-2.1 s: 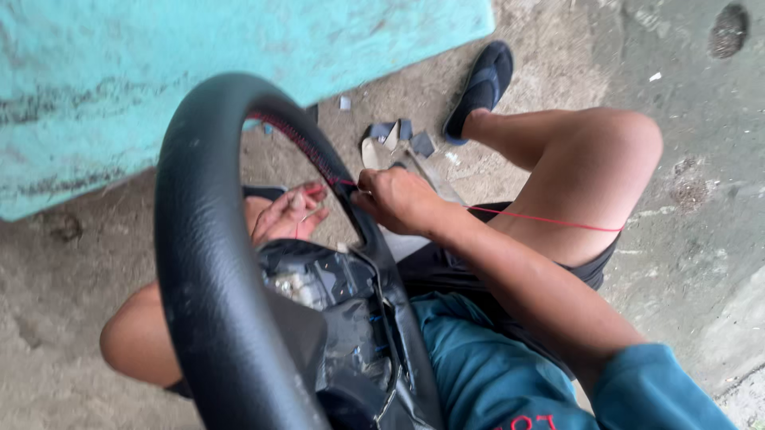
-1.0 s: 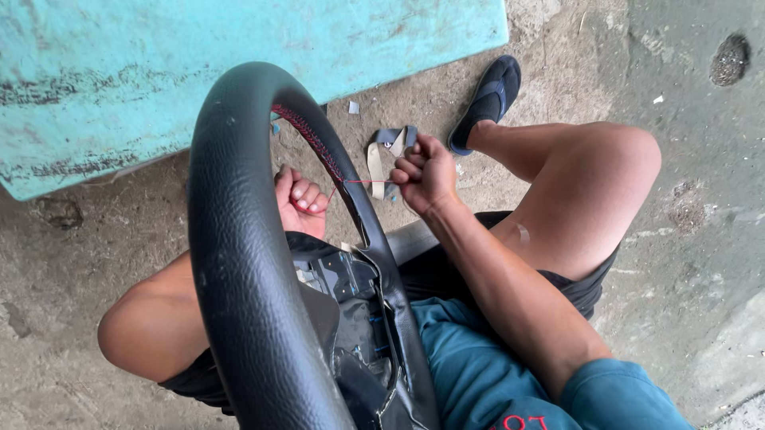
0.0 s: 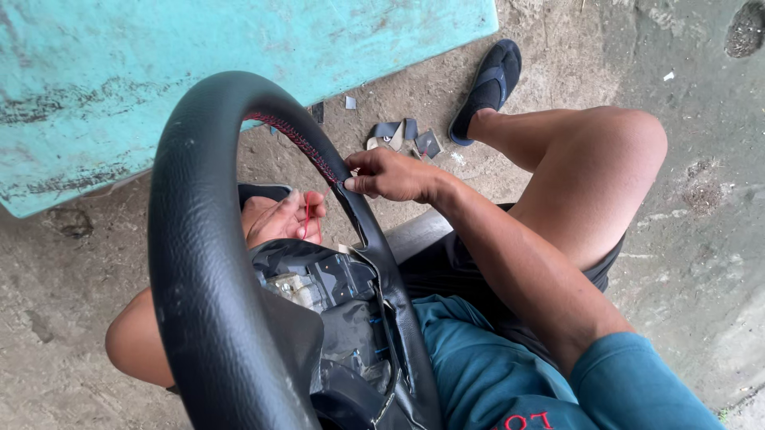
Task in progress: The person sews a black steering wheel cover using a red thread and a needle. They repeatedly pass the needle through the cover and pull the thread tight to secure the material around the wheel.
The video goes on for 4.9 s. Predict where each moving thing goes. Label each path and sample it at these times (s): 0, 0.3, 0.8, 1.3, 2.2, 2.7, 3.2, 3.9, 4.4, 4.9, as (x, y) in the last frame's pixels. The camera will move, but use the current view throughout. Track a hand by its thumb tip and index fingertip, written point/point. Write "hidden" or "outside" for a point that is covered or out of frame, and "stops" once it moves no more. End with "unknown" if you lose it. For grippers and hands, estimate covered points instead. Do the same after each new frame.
black steering wheel with cover: (285, 269) (295, 268) (292, 270) (292, 288) (294, 270) stops
red thread: (307, 213) (302, 213) (277, 202) (290, 188) (286, 186) (356, 164) (357, 169) (328, 159) stops
sewing needle: hidden hidden hidden hidden hidden (688, 166) (725, 208) (496, 183) (328, 164) (325, 168)
left hand: (293, 196)/(313, 202) (289, 190)/(309, 202) (265, 179)/(283, 180) (267, 186)/(279, 197) (101, 405)/(117, 399) (196, 401)/(196, 399) (257, 200)/(259, 193) (300, 184)/(302, 180) (304, 183)/(305, 177) (306, 186)/(308, 179)
right hand: (343, 187)/(336, 180) (341, 193)/(327, 176) (333, 176)/(317, 155) (322, 175)/(312, 152) (477, 200)/(472, 208) (752, 183)/(722, 181) outside (371, 186)/(370, 176) (340, 167)/(347, 164) (335, 177)/(342, 174)

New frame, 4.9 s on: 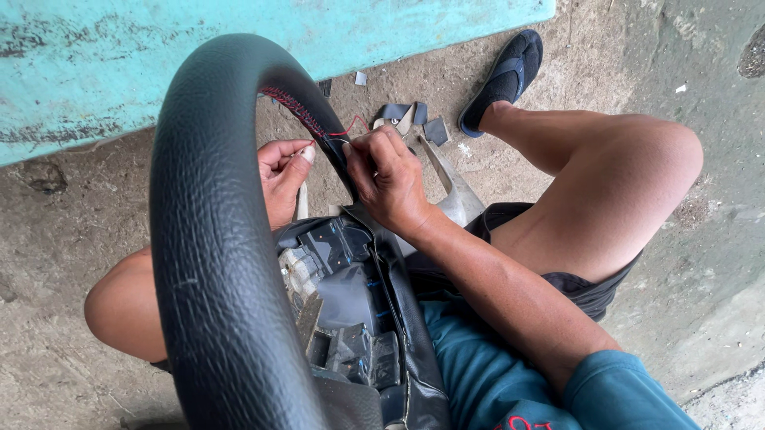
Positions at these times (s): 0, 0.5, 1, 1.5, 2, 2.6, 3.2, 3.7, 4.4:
black steering wheel with cover: (287, 246) (287, 246) (287, 246) (287, 246) (287, 246) (287, 246) (293, 254) (284, 258) (292, 262)
red thread: (345, 130) (344, 129) (343, 130) (344, 129) (328, 132) (336, 131) (331, 133) (328, 134) (310, 141)
sewing needle: (338, 139) (334, 140) (333, 142) (332, 141) (327, 140) (328, 140) (318, 145) (311, 142) hidden
left hand: (309, 156)/(311, 148) (309, 155)/(311, 145) (308, 155)/(311, 143) (307, 158)/(312, 144) (302, 157)/(306, 145) (296, 161)/(301, 150) (306, 154)/(301, 149) (305, 155)/(297, 156) (268, 174)/(264, 165)
right hand: (348, 150)/(357, 147) (345, 153)/(354, 150) (342, 153)/(352, 154) (338, 148)/(352, 153) (335, 145)/(349, 144) (338, 152)/(347, 144) (330, 155)/(338, 147) (344, 192)/(346, 185) (433, 219)/(449, 212)

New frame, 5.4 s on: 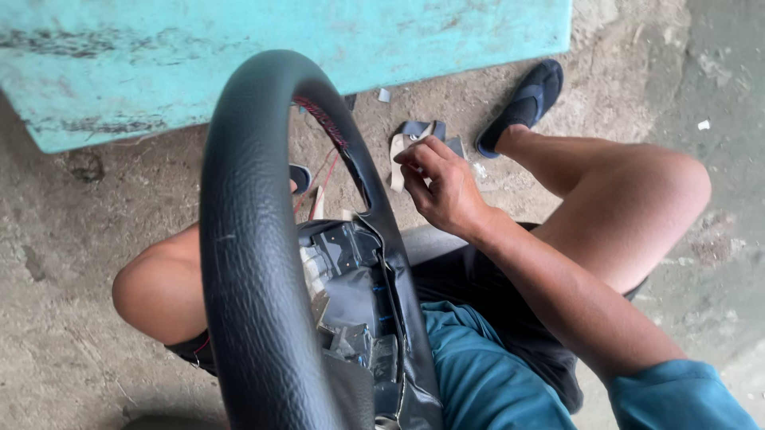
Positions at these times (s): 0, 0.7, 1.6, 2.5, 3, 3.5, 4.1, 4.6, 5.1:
red thread: (327, 171) (318, 183) (333, 183) (364, 174) (373, 200) (362, 183) (347, 189) (348, 188) (339, 191)
sewing needle: hidden hidden (278, 179) hidden hidden (409, 155) (369, 159) (366, 157) (354, 165)
left hand: (222, 287)/(229, 285) (220, 253)/(229, 257) (200, 150)/(208, 164) (249, 143)/(243, 166) (336, 163)/(330, 158) (335, 165)/(336, 164) stops
right hand: (406, 168)/(399, 158) (442, 184)/(438, 173) (347, 205)/(342, 210) (463, 144)/(452, 155) (470, 163)/(461, 168) (419, 167)/(414, 157) (381, 170)/(376, 158) (384, 164)/(381, 154) (385, 192)/(363, 166)

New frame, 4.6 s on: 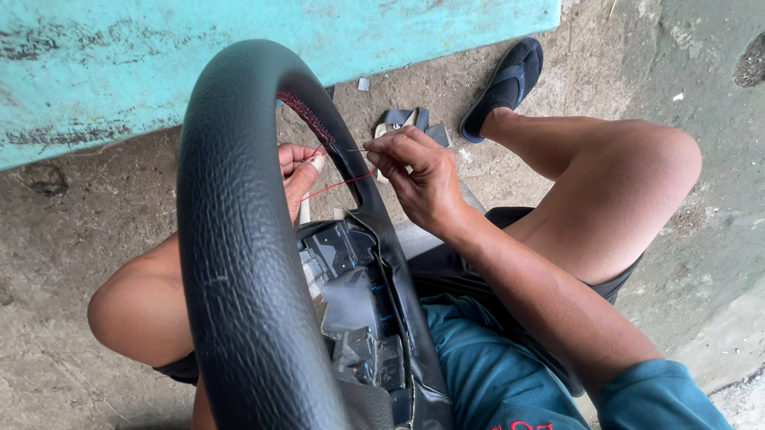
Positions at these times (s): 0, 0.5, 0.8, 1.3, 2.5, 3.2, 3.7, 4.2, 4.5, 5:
red thread: (337, 184) (328, 187) (325, 189) (326, 188) (324, 187) (325, 188) (323, 190) (323, 186) (328, 185) (317, 192)
sewing needle: (355, 150) (342, 160) (340, 161) (341, 160) (339, 158) (340, 158) (339, 155) (338, 154) (343, 157) (335, 152)
right hand: (375, 157)/(371, 147) (377, 186)/(353, 160) (374, 186)/(351, 163) (362, 189)/(347, 161) (357, 187)/(344, 163) (357, 187)/(346, 163) (354, 187)/(351, 175) (343, 166)/(348, 152) (351, 175)/(358, 169) (341, 172)/(359, 156)

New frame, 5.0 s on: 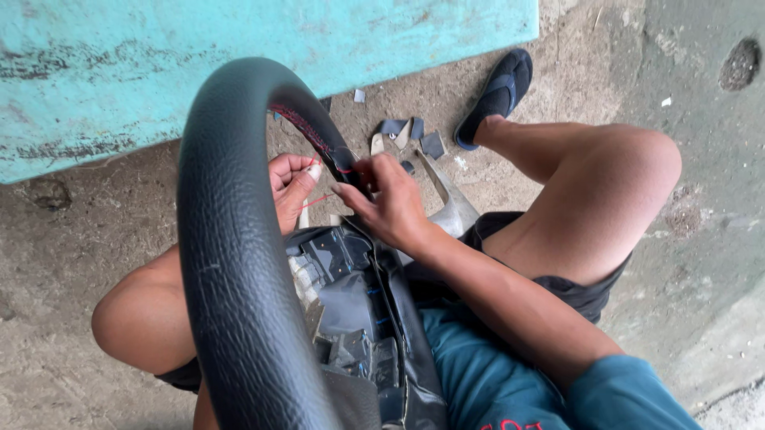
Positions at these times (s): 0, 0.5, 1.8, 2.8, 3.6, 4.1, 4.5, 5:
red thread: (319, 199) (333, 193) (393, 168) (346, 152) (346, 155) (364, 147) (393, 145) (383, 157)
sewing needle: (336, 161) (343, 149) (673, 229) hidden hidden hidden hidden hidden
left hand: (314, 172)/(317, 170) (313, 172)/(318, 171) (312, 173)/(312, 160) (261, 151)/(271, 157) (263, 148)/(274, 158) (275, 132)/(280, 155) (272, 133)/(277, 147) (236, 230)/(251, 232)
right hand: (342, 180)/(359, 165) (353, 162)/(349, 147) (694, 224)/(677, 234) (395, 96)/(390, 117) (393, 97)/(396, 118) (453, 104)/(446, 119) (620, 111)/(618, 150) (672, 174)/(666, 182)

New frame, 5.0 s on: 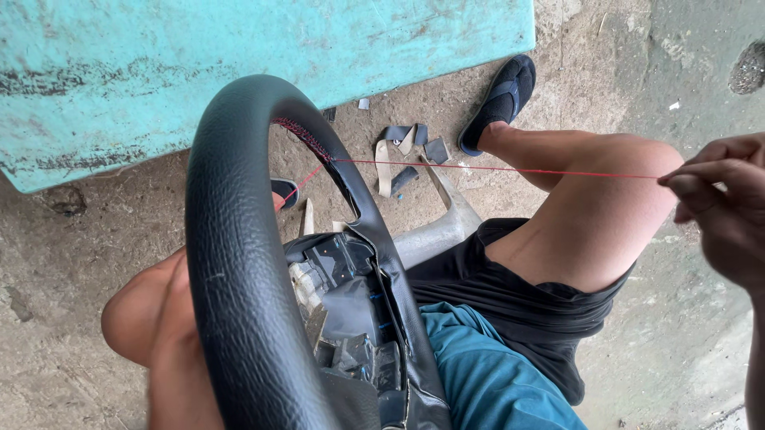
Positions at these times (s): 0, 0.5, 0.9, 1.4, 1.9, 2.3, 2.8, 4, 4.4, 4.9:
red thread: (382, 162) (385, 167) (390, 177) (403, 243) (367, 226) (326, 171) (338, 223) stops
sewing needle: hidden hidden hidden (586, 316) (515, 228) (459, 157) (346, 163) (340, 170) (341, 169) (345, 165)
left hand: (240, 234)/(255, 236) (112, 392)/(117, 385) (276, 207)/(278, 210) (306, 178)/(319, 178) (314, 187)/(323, 184) (320, 191)/(335, 186) (324, 188)/(324, 173) (323, 188)/(325, 169) (317, 186)/(320, 167) (316, 185)/(319, 168)
right hand: (677, 178)/(671, 186) (667, 221)/(654, 222) (676, 274)/(660, 274) (588, 369)/(573, 364) (518, 239)/(512, 226) (479, 143)/(477, 132) (361, 168)/(368, 165) (344, 179)/(353, 179) (346, 178)/(357, 179) (349, 176)/(360, 175)

